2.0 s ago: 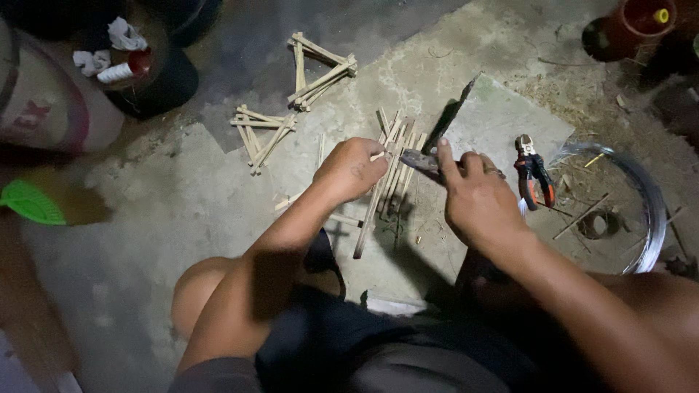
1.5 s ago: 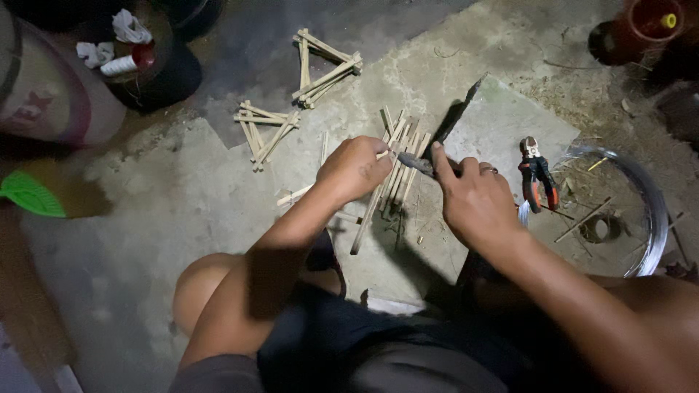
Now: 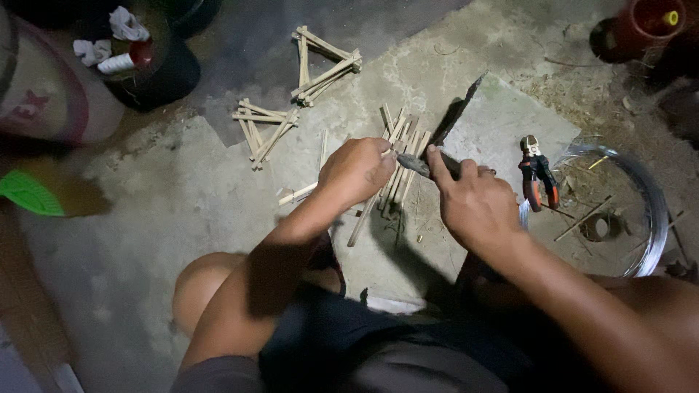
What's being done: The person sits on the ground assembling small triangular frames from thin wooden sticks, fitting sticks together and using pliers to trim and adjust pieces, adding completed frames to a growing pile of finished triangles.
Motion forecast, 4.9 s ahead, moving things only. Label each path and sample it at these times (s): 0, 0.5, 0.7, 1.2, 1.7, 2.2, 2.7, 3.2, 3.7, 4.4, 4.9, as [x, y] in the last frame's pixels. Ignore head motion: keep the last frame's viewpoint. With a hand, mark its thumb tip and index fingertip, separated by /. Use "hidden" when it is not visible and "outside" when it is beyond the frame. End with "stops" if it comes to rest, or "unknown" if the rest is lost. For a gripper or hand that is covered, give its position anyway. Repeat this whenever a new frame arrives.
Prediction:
gray metal pliers: [426, 168] [431, 165] [428, 165] [427, 154] [417, 130] [419, 145] [421, 140] [419, 146] [449, 130] [485, 153] [485, 153]
orange and black wire cutters: [535, 170] [535, 170] [535, 170] [535, 170] [535, 170] [535, 170] [535, 170] [535, 170] [535, 170] [533, 159] [537, 129]
large wooden stick triangle frame: [349, 196] [347, 196] [348, 196] [346, 189] [335, 167] [329, 168] [340, 179] [335, 173] [342, 171] [365, 194] [367, 204]
left hand: [393, 157]/[385, 160] [386, 159]/[380, 159] [387, 162]/[381, 161] [389, 153]/[386, 150] [377, 127]/[374, 125] [376, 132]/[379, 125] [376, 138]/[377, 132] [380, 133]/[379, 131] [369, 129]/[365, 126] [380, 147]/[385, 141] [381, 144]/[385, 149]
right hand: [452, 189]/[433, 149] [455, 186]/[441, 142] [451, 186]/[437, 145] [453, 174]/[437, 133] [439, 156]/[437, 115] [432, 168]/[431, 161] [452, 169]/[433, 123] [430, 168]/[437, 158] [452, 146]/[455, 153] [507, 151]/[550, 140] [543, 101]/[525, 118]

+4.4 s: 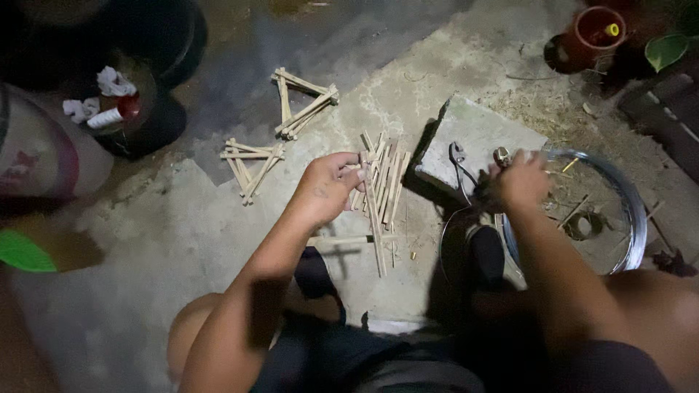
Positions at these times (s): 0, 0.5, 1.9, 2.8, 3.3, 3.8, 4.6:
orange and black wire cutters: [506, 170] [503, 143] [383, 205] [384, 210] [402, 216] [400, 209] [380, 210]
large wooden stick triangle frame: [355, 218] [358, 227] [360, 242] [350, 254] [356, 253] stops
left hand: [364, 172]/[369, 166] [365, 169]/[370, 173] [369, 188]/[372, 195] [364, 207]/[367, 204] [364, 201]/[365, 208] [361, 195]/[369, 200] [361, 196]/[364, 208]
right hand: [486, 163]/[524, 149] [511, 114]/[497, 131] [399, 224]/[394, 206] [391, 229]/[392, 203] [398, 227]/[408, 197] [395, 226]/[402, 195] [386, 232]/[389, 203]

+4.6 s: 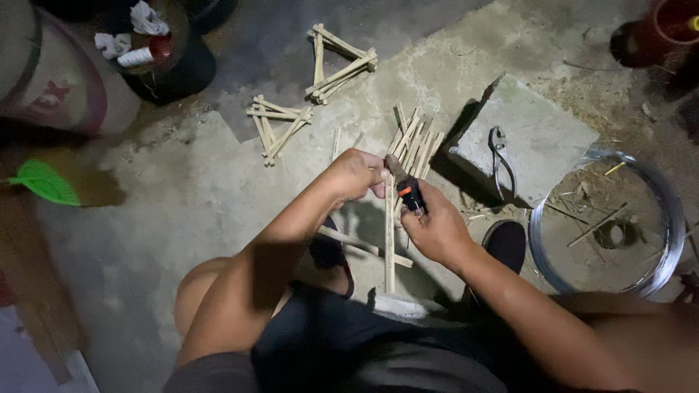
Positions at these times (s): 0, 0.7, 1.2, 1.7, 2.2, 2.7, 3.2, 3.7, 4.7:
orange and black wire cutters: [407, 188] [419, 177] [433, 166] [419, 178] [451, 154] [544, 162] [550, 168] stops
large wooden stick triangle frame: [371, 226] [363, 219] [364, 216] [365, 217] [366, 204] [378, 189] [366, 161] [368, 158] [358, 159]
left hand: [385, 172]/[386, 184] [382, 169]/[379, 180] [380, 175]/[383, 180] [382, 174]/[381, 180] [384, 168]/[381, 173] [358, 120]/[377, 120] [330, 109]/[346, 109] [322, 103]/[340, 107] [414, 151]/[419, 157]
right hand: [405, 212]/[413, 182] [423, 201]/[434, 158] [425, 191]/[443, 147] [428, 203]/[435, 152] [447, 176]/[468, 133] [521, 161]/[561, 155] [448, 167]/[422, 143] [449, 150]/[435, 162] [455, 146]/[439, 141]

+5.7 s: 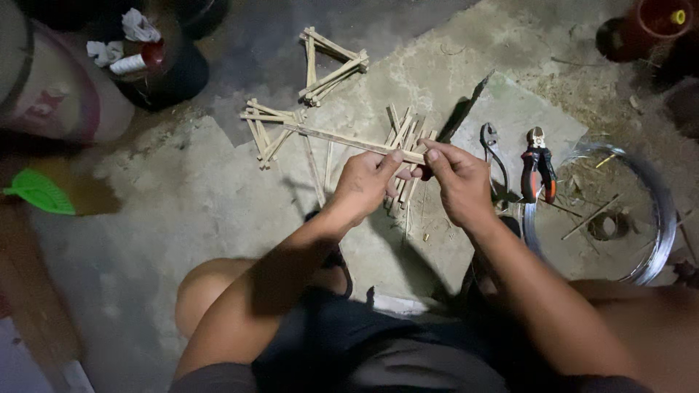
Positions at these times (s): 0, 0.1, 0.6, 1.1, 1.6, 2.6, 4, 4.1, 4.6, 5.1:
large wooden stick triangle frame: [344, 164] [343, 164] [345, 163] [340, 159] [324, 147] [314, 144] [389, 189] [386, 183] [402, 188] [387, 183]
thin piece of tie wire: hidden hidden hidden hidden [494, 172] [441, 172] [443, 146] [439, 155] [471, 188] [460, 168]
left hand: [401, 154]/[411, 164] [405, 158]/[414, 163] [404, 161]/[411, 166] [405, 156]/[407, 168] [390, 146]/[389, 160] [381, 138]/[384, 151] [432, 183]/[436, 197] [424, 178]/[430, 191] [441, 202]/[442, 218] [426, 188]/[434, 199]
right hand: [430, 154]/[422, 144] [429, 154]/[421, 145] [435, 156]/[421, 147] [458, 136]/[432, 137] [514, 182]/[506, 176] [441, 173]/[439, 175] [452, 144]/[452, 120] [446, 152]/[434, 134] [478, 181]/[469, 181] [468, 152]/[474, 145]

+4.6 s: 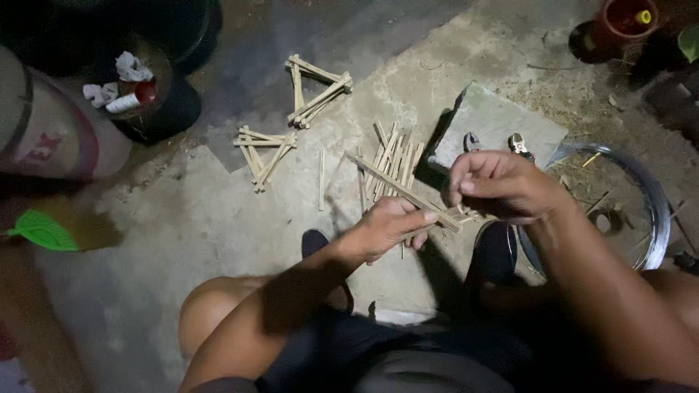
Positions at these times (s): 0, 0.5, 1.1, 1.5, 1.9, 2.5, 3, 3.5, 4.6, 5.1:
large wooden stick triangle frame: [393, 201] [378, 197] [352, 184] [349, 188] [344, 181] [352, 182] [352, 182] [350, 182] [348, 183] [343, 176]
thin piece of tie wire: [459, 196] [447, 178] [449, 159] [427, 169] [423, 173] [423, 168] [421, 169] [420, 170] [421, 174] [416, 179]
left hand: [431, 212]/[435, 227] [415, 199]/[426, 209] [407, 169]/[414, 188] [404, 173]/[409, 189] [406, 160]/[413, 163] [406, 162]/[413, 181] [408, 162]/[417, 174] [410, 166]/[416, 182] [412, 169]/[416, 177] [396, 160]/[399, 180]
right hand: [464, 189]/[456, 189] [454, 161]/[458, 154] [460, 150]/[451, 152] [432, 168]/[424, 168] [433, 170]/[430, 143] [427, 167]/[414, 155] [425, 169]/[412, 162] [423, 170]/[410, 165] [424, 173]/[416, 177] [425, 185]/[419, 185]

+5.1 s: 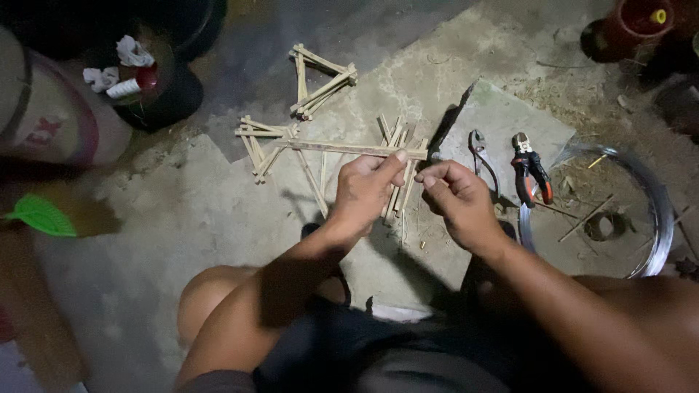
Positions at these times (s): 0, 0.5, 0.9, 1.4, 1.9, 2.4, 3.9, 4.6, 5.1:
large wooden stick triangle frame: [344, 170] [350, 176] [344, 168] [351, 177] [343, 165] [349, 170] [350, 182] [338, 169] [347, 193]
thin piece of tie wire: [418, 176] [430, 171] [425, 170] [429, 166] [427, 173] [422, 179] [421, 191] [418, 173] [408, 166]
left hand: [399, 155]/[401, 176] [418, 194]/[409, 198] [415, 183]/[399, 183] [418, 195]/[399, 195] [418, 178]/[408, 175] [410, 173]/[403, 187] [406, 208]/[397, 208] [407, 168]/[397, 168] [393, 161]/[405, 176]
right hand: [427, 182]/[421, 181] [438, 172]/[441, 166] [431, 170]/[434, 172] [434, 161]/[440, 163] [436, 174]/[433, 175] [427, 185]/[425, 185] [429, 192]/[422, 183] [421, 176]/[422, 172] [408, 181]/[411, 167]

